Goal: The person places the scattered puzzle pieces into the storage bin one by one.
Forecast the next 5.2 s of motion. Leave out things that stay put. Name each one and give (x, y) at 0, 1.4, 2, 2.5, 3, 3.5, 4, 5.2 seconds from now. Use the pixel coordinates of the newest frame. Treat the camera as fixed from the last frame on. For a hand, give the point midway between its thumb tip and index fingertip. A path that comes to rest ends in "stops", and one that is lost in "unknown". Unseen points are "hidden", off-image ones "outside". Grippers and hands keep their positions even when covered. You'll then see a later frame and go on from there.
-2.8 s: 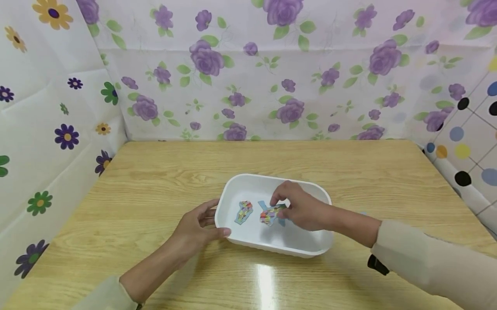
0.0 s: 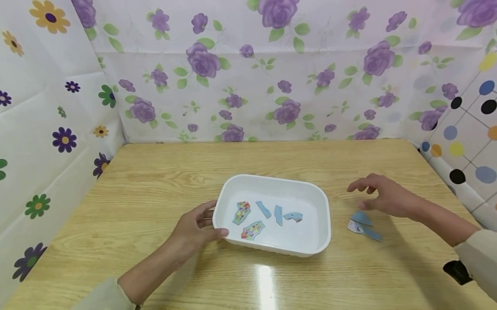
triangular light blue puzzle piece: (361, 218) (361, 219) (362, 218) (360, 204) (356, 201) (344, 200) (318, 209) (279, 240)
right hand: (347, 198) (360, 218) (359, 217) (359, 204) (354, 200) (343, 197) (319, 206) (282, 218)

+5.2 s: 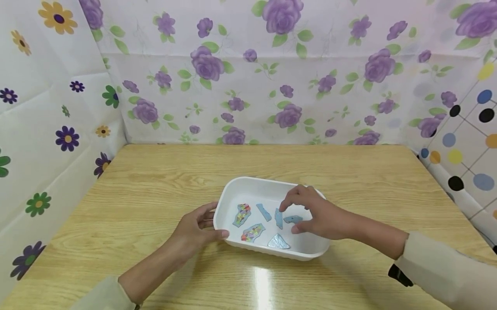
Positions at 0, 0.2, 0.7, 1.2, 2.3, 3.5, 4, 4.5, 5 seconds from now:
long blue and white puzzle piece: (364, 235) (364, 235) (364, 235) (364, 235) (364, 235) (366, 234) (368, 223) (358, 215) (346, 212)
right hand: (282, 220) (286, 216) (312, 211) (341, 208) (359, 231) (359, 233) (360, 219) (352, 212) (339, 208)

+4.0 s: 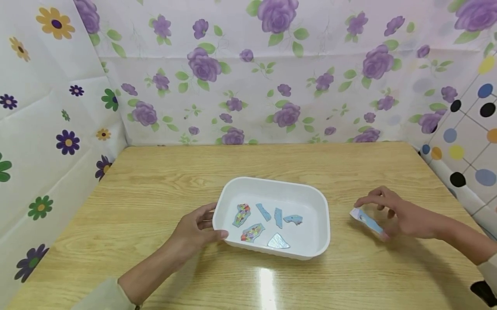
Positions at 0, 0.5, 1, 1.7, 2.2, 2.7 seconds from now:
long blue and white puzzle piece: (367, 221) (356, 213) (343, 211) (317, 221) (302, 223) (296, 231)
right hand: (359, 217) (351, 211) (337, 207) (312, 221) (298, 223) (293, 229)

